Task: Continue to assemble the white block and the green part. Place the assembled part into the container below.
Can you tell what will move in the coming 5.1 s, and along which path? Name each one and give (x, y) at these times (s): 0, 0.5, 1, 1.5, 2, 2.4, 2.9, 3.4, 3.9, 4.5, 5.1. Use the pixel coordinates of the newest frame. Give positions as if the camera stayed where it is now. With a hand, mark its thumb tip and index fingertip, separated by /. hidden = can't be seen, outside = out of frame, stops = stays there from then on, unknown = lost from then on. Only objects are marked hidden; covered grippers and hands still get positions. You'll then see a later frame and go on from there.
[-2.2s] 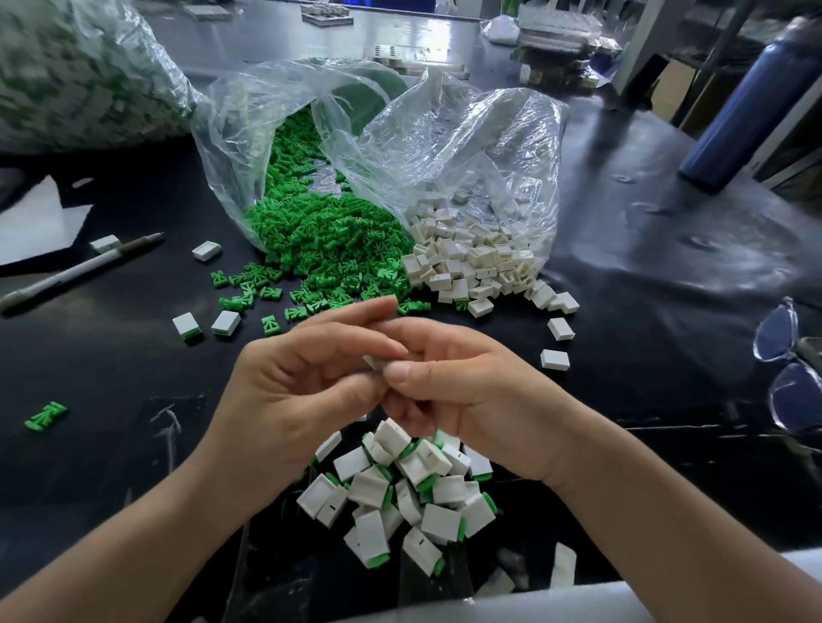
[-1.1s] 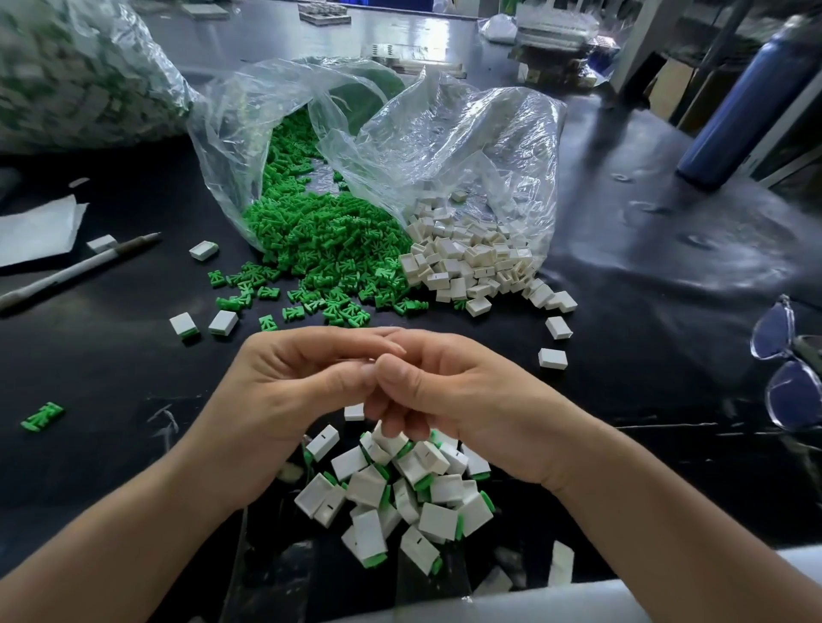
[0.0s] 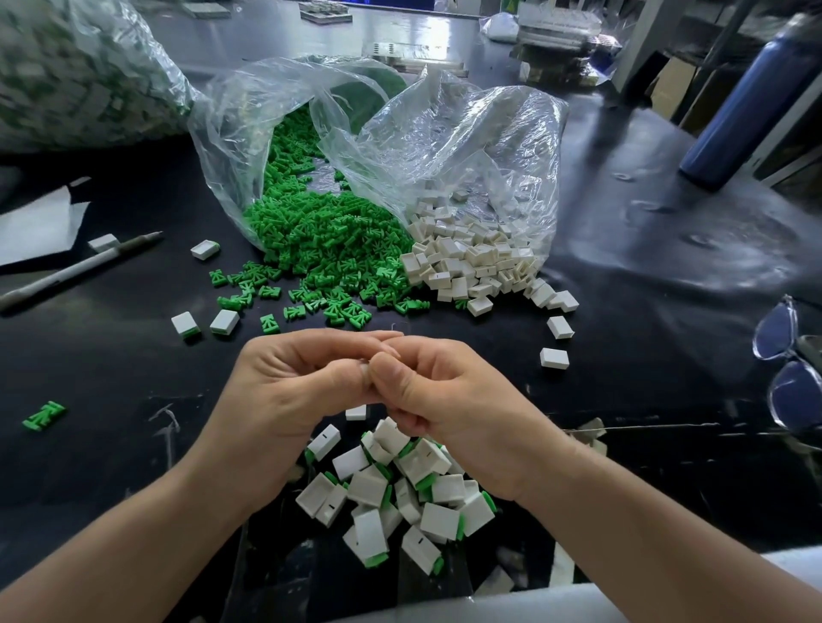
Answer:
white block with green insert: (365, 365) (376, 351) (408, 453) stops
white plastic block: (479, 306) (479, 306) (479, 303) (438, 326) (372, 364) (370, 360) (367, 358) (364, 352) (358, 347) (362, 347) (367, 360)
green plastic clip: (416, 306) (416, 306) (416, 306) (416, 306) (420, 316) (422, 322) (425, 328) (410, 325) (401, 331) (386, 343) (386, 355)
left hand: (374, 380)/(400, 364) (388, 355)/(393, 328) (393, 383)/(414, 351) (379, 369)/(391, 350) (385, 372)/(388, 360) (384, 366)/(383, 354) (383, 361)/(386, 343) (378, 360)/(374, 353) (371, 353)/(368, 348) (367, 353)/(375, 337) (383, 365)/(382, 356)
right hand: (360, 357)/(349, 385) (392, 320)/(372, 389) (473, 298)/(464, 274) (454, 310)/(457, 302) (375, 326)/(383, 338) (405, 308)/(411, 300) (410, 327)/(404, 301) (413, 311)/(397, 293) (398, 333)/(389, 319) (386, 340)/(381, 337) (387, 348)/(378, 343)

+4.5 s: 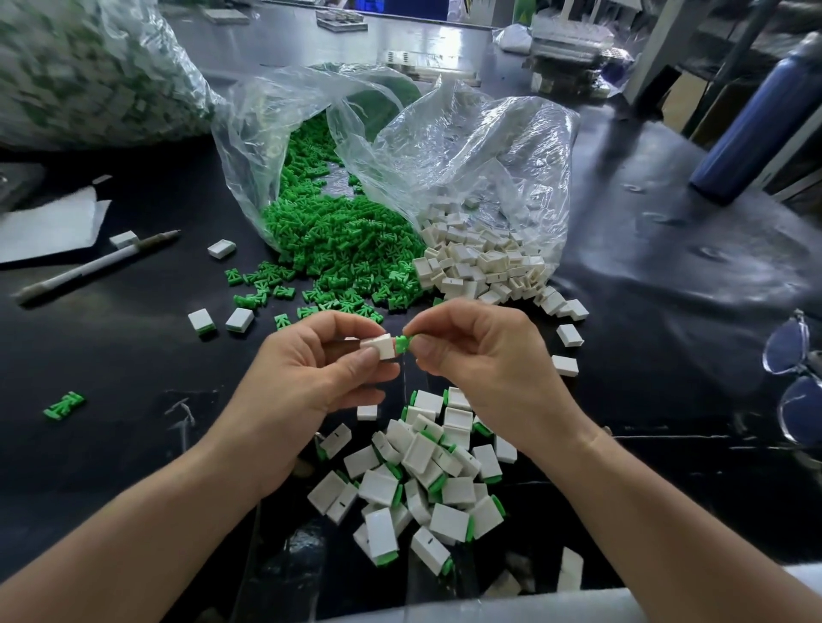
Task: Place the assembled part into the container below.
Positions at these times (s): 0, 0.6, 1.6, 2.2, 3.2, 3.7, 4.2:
white plastic block: (379, 347) (383, 360) (382, 352) (378, 345) (384, 367) (365, 346) (372, 348)
green plastic clip: (402, 344) (401, 356) (395, 347) (408, 337) (433, 417) (433, 417) (460, 355)
left hand: (381, 353)/(389, 339) (397, 366)/(396, 357) (396, 366)/(402, 358) (389, 355)/(409, 316) (397, 373)/(421, 359) (376, 350)/(394, 333) (382, 355)/(387, 336)
right hand: (400, 342)/(397, 339) (400, 349)/(392, 344) (388, 346)/(400, 364) (408, 332)/(420, 364) (399, 345)/(412, 374) (443, 366)/(445, 366) (431, 371)/(446, 359)

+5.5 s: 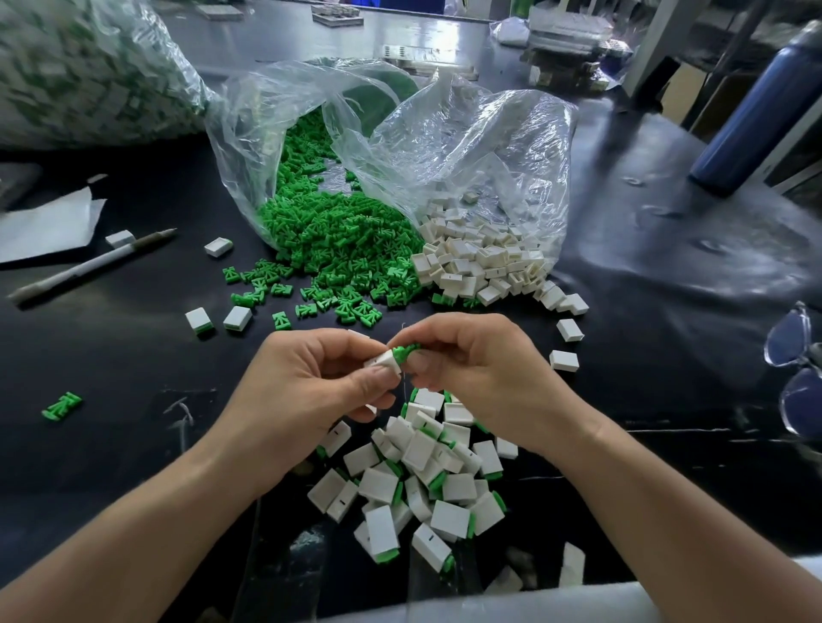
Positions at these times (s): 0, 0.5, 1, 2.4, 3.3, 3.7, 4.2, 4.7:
left hand: (402, 376)/(411, 364) (399, 373)/(406, 361) (400, 377)/(409, 367) (400, 394)/(406, 380) (404, 374)/(426, 350) (402, 359)/(428, 336) (402, 373)/(428, 336) (393, 372)/(421, 346)
right hand: (400, 361)/(380, 352) (403, 353)/(383, 346) (393, 363)/(390, 372) (389, 359)/(408, 384) (399, 334)/(373, 405) (384, 310)/(371, 398) (395, 331)/(353, 391) (382, 340)/(383, 398)

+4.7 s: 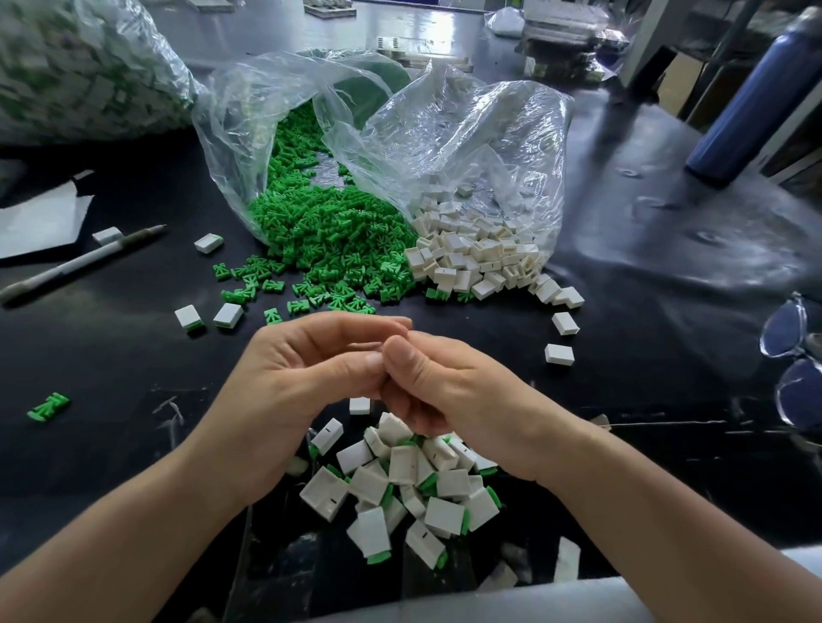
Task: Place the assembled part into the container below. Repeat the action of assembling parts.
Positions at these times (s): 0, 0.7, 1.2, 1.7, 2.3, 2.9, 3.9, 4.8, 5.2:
white plastic block: (483, 289) (483, 289) (483, 289) (483, 289) (482, 289) (481, 308) (367, 338) (360, 341) (365, 318)
left hand: (384, 369)/(414, 341) (389, 384)/(411, 362) (390, 385)/(415, 355) (387, 359)/(401, 335) (376, 351)/(396, 353) (344, 327)/(359, 322) (369, 338)/(378, 319) (368, 345)/(364, 337) (377, 327)/(380, 299)
right hand: (373, 336)/(375, 395) (366, 346)/(375, 387) (369, 340)/(367, 381) (403, 302)/(391, 376) (480, 292)/(472, 267) (475, 298)/(474, 281) (399, 304)/(392, 295) (393, 324)/(389, 313) (395, 317)/(388, 310)

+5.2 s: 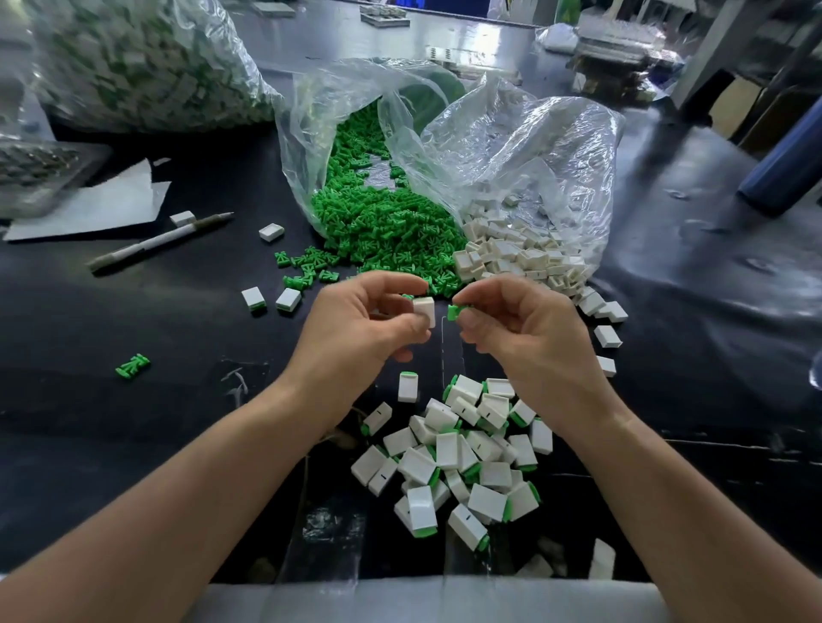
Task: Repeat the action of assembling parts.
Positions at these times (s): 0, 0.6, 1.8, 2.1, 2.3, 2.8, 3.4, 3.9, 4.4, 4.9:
white plastic block: (424, 311) (438, 317) (440, 350) (447, 315) (456, 322) (454, 330) (452, 338) hidden hidden hidden
green plastic clip: (455, 312) (465, 305) (453, 347) (461, 309) (469, 316) (461, 327) (454, 324) hidden hidden hidden
left hand: (432, 321)/(439, 295) (454, 324)/(456, 312) (449, 358)/(458, 356) (455, 328)/(460, 319) (462, 339)/(470, 318) (469, 343)/(486, 322) (443, 329)/(473, 319) (462, 337)/(475, 326) (478, 349)/(480, 329) (454, 341)/(477, 330)
right hand: (450, 313)/(449, 304) (462, 305)/(461, 291) (454, 347)/(470, 362) (472, 296)/(453, 343) (495, 277)/(430, 339) (465, 294)/(436, 357) (462, 303)/(440, 360) (446, 312)/(435, 357) (442, 316)/(433, 352) (440, 316)/(401, 323)

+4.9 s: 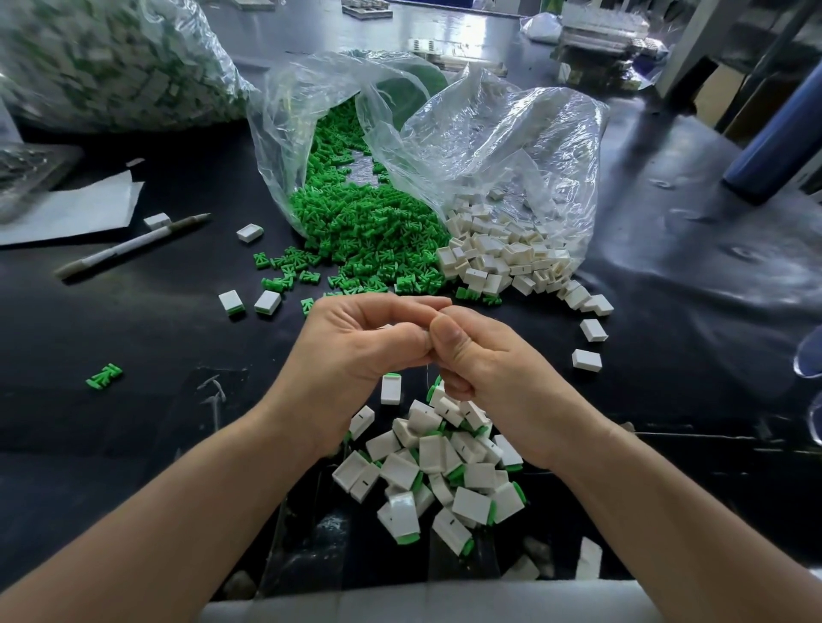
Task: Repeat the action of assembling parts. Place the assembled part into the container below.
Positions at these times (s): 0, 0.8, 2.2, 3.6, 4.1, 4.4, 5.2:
white plastic block: hidden hidden (513, 289) (400, 322) (409, 327) (405, 322) (416, 327)
green plastic clip: hidden hidden hidden (437, 308) (466, 295) (451, 304) (435, 319)
left hand: (433, 342)/(457, 330) (432, 336)/(455, 329) (453, 349)/(461, 346) (411, 319)/(419, 307) (421, 340)/(422, 324) (420, 322)/(430, 309) (429, 331)/(432, 319)
right hand: (420, 317)/(381, 324) (422, 308)/(385, 326) (513, 283)/(516, 280) (449, 300)/(434, 290) (466, 289)/(463, 289) (453, 303)/(444, 292) (432, 319)/(428, 309)

